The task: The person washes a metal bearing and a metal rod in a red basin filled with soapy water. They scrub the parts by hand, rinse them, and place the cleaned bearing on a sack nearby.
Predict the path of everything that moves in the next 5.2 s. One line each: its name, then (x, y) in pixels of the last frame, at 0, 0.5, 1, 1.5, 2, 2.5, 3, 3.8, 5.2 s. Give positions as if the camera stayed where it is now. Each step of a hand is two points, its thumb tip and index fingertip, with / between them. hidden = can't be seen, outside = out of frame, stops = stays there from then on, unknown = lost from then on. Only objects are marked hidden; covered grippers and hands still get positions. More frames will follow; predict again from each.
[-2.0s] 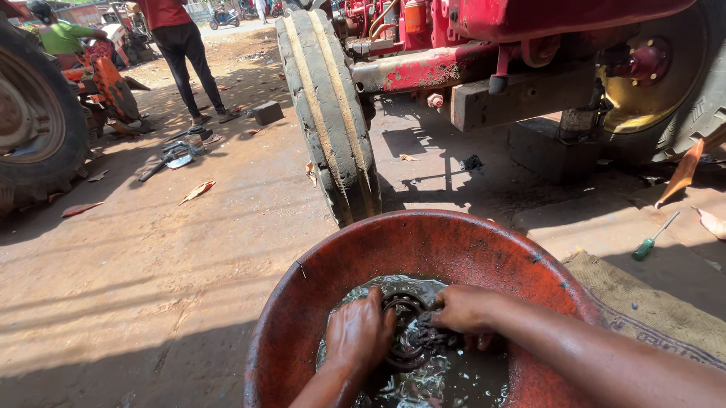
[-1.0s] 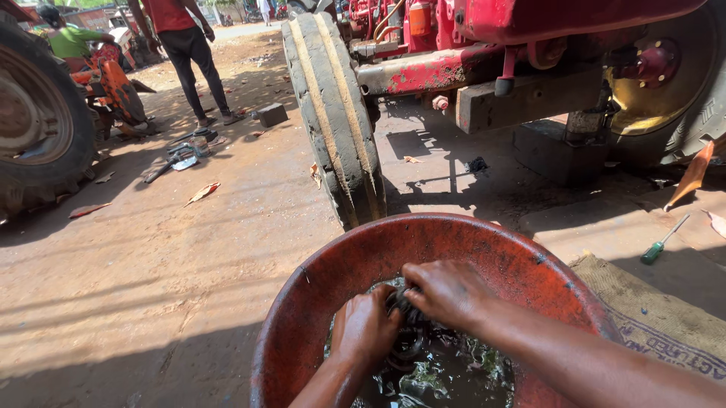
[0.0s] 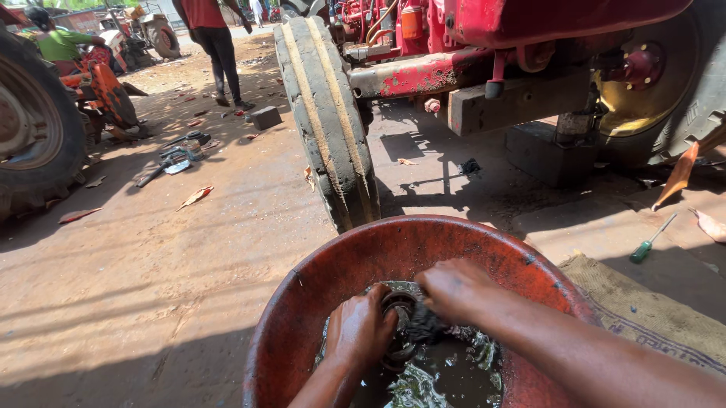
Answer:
small dark scrubbing rag: (424, 321) (445, 303) (407, 309) (412, 316) (425, 322) (407, 300) (408, 304) (416, 314) (423, 329)
left hand: (395, 314)/(386, 296) (387, 316)/(368, 307) (385, 317)/(377, 307) (393, 316)/(381, 305) (393, 313)/(375, 303) stops
right hand: (431, 301)/(432, 292) (452, 323)/(436, 289) (413, 315)/(406, 300) (417, 310)/(412, 304) (422, 314)/(424, 311) (413, 304)/(406, 283) (410, 307)/(407, 298) (411, 306)/(412, 300) (423, 312)/(425, 313)

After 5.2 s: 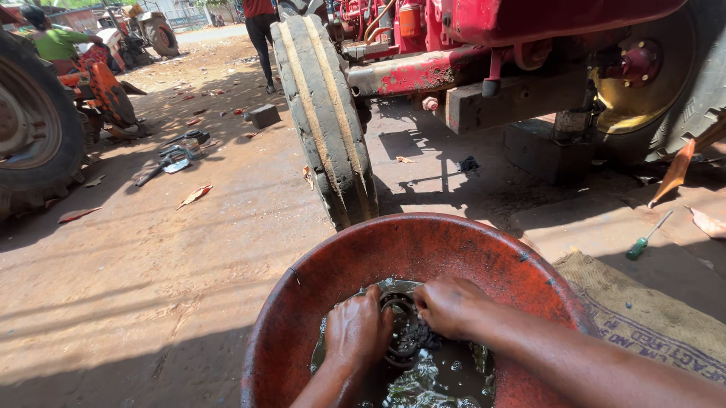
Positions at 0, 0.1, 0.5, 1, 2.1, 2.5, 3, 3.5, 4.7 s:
metal ball bearing: (398, 329) (395, 332) (393, 346) (396, 342) (394, 324) (397, 325) (396, 335) (398, 331) (403, 323)
small dark scrubbing rag: (421, 329) (427, 334) (439, 313) (427, 307) (391, 295) (388, 290) (382, 303) (406, 300) (426, 313)
left hand: (388, 313)/(373, 302) (387, 312)/(371, 300) (379, 334)/(349, 335) (375, 338)/(367, 319) (391, 311)/(378, 304) (389, 310)/(369, 304) (385, 318)/(370, 307) (391, 311)/(374, 301) (401, 320)/(386, 297)
right hand: (420, 311)/(422, 313) (425, 312)/(428, 311) (447, 331)/(428, 314) (433, 316)/(419, 299) (396, 301)/(393, 290) (390, 303)/(394, 288) (400, 304)/(399, 291) (409, 298)/(409, 292) (441, 328)/(435, 312)

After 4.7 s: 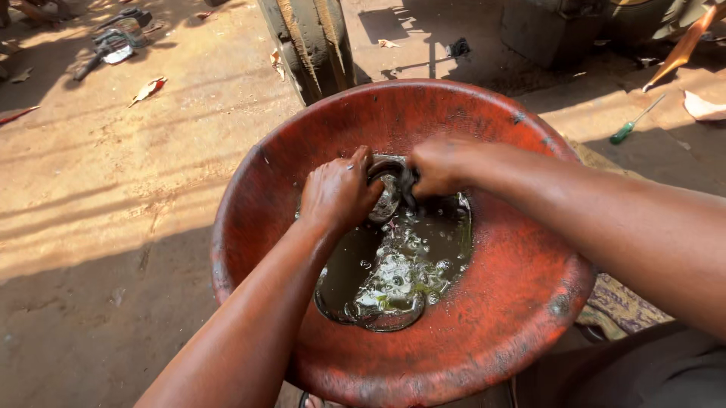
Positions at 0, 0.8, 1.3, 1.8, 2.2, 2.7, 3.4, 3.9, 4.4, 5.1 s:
metal ball bearing: (383, 192) (378, 198) (380, 193) (385, 191) (380, 167) (382, 178) (369, 183) (368, 190) (367, 180) (385, 175)
small dark scrubbing rag: (408, 185) (410, 152) (405, 155) (391, 151) (392, 146) (393, 139) (419, 159) (428, 181) (367, 138) (423, 175)
left hand: (382, 188)/(366, 167) (374, 184)/(357, 176) (377, 182)/(366, 168) (381, 180)/(368, 173) (380, 164)/(360, 158) (378, 128)/(385, 162) (357, 137)/(367, 176) (355, 150)/(373, 184) (333, 121)/(377, 171) (359, 114)/(389, 162)
right hand: (422, 197)/(418, 185) (411, 183)/(397, 169) (408, 182)/(401, 170) (398, 179)/(387, 148) (399, 171)/(405, 160) (405, 158)/(394, 137) (416, 187)/(419, 171) (421, 210)/(411, 184) (382, 164)/(368, 149) (407, 157)/(408, 141)

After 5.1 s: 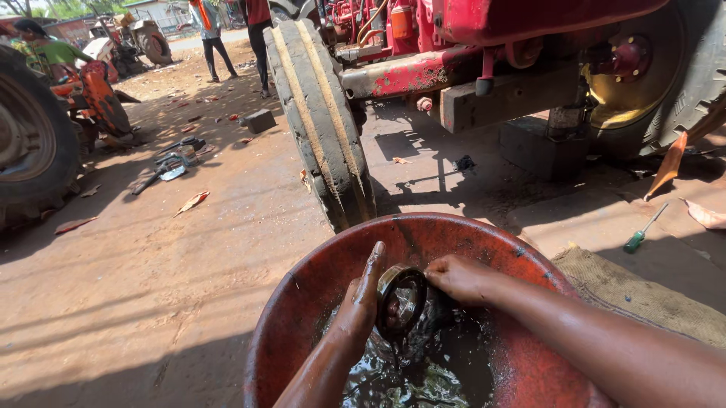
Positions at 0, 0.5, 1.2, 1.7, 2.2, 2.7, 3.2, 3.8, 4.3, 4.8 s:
metal ball bearing: (400, 301) (395, 300) (391, 306) (388, 302) (397, 308) (395, 303) (402, 298) (395, 311) stops
small dark scrubbing rag: (436, 312) hidden hidden hidden (439, 342) stops
red plastic basin: (422, 338) (422, 338) (422, 338) (422, 338) (422, 338) (422, 338) (422, 338) (422, 338) (431, 348) (455, 344)
left hand: (376, 247)/(403, 286) (368, 244)/(398, 277) (363, 252)/(394, 287) (358, 247)/(387, 283) (365, 256)/(398, 286) (367, 254)/(397, 296) (369, 247)/(402, 281) (367, 258)/(396, 294) (383, 264)/(393, 296) (395, 273)/(405, 303)
right hand: (420, 278)/(419, 261) (398, 343)/(380, 258) (393, 332)/(389, 264) (404, 343)/(381, 270) (392, 306)/(402, 246) (393, 313)/(401, 257) (408, 303)/(398, 253) (395, 283)/(419, 270) (477, 252)/(487, 235) (505, 247)/(517, 238)

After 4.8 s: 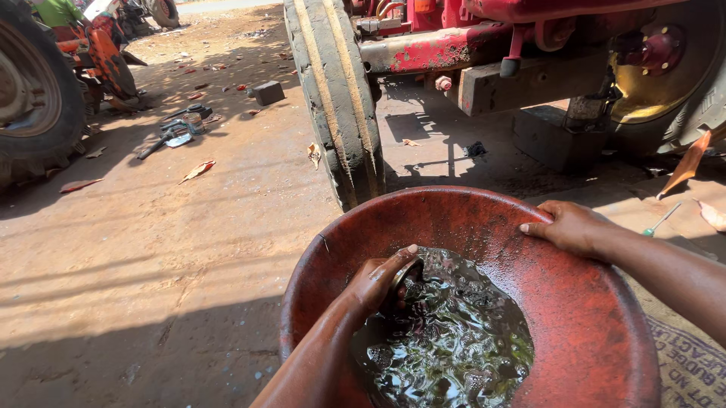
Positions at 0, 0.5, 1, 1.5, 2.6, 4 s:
small dark scrubbing rag: (474, 297) (474, 297) (474, 297) hidden (419, 290) (408, 308)
red plastic basin: (465, 320) (443, 327) stops
left hand: (408, 247)/(414, 278) (409, 249)/(402, 286) (408, 249)/(412, 276) (409, 276)/(405, 278) (398, 256)/(404, 268) (406, 287)/(400, 277)
right hand: (519, 230)/(531, 223) (531, 243)/(536, 244) (498, 232)/(515, 196) (428, 281)/(443, 275) (401, 265)/(392, 251) (411, 268)/(401, 261)

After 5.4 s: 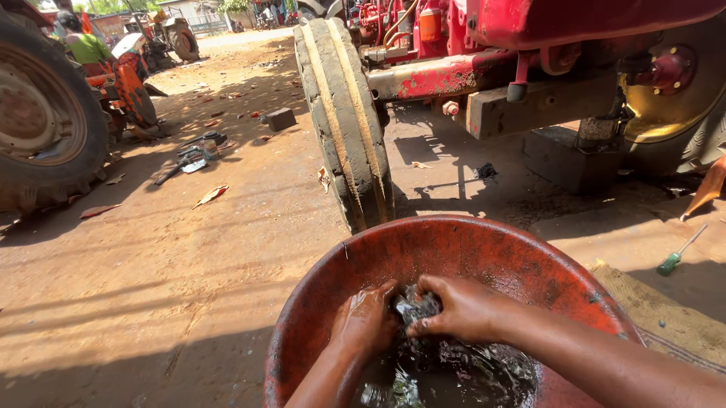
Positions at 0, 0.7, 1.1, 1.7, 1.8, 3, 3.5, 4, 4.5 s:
metal ball bearing: (403, 320) (415, 278) (408, 243) (409, 301) (421, 317) (430, 308) (403, 294) (423, 277) (431, 271)
small dark scrubbing rag: (417, 306) (435, 253) (443, 233) (455, 260) (451, 260) (433, 247) (465, 328) stops
left hand: (392, 323)/(396, 281) (400, 275)/(407, 271) (396, 258)/(416, 265) (397, 256)/(415, 290) (399, 257)/(426, 294) (429, 277)/(432, 308) (401, 250)/(405, 273) (425, 277)/(410, 258) (409, 300)/(411, 294)
right hand: (415, 339)/(420, 297) (410, 269)/(422, 255) (423, 235)/(428, 241) (436, 228)/(434, 229) (420, 212)/(424, 238) (406, 239)/(419, 270) (437, 284)/(413, 266) (439, 287)/(437, 269) (436, 269)/(429, 252)

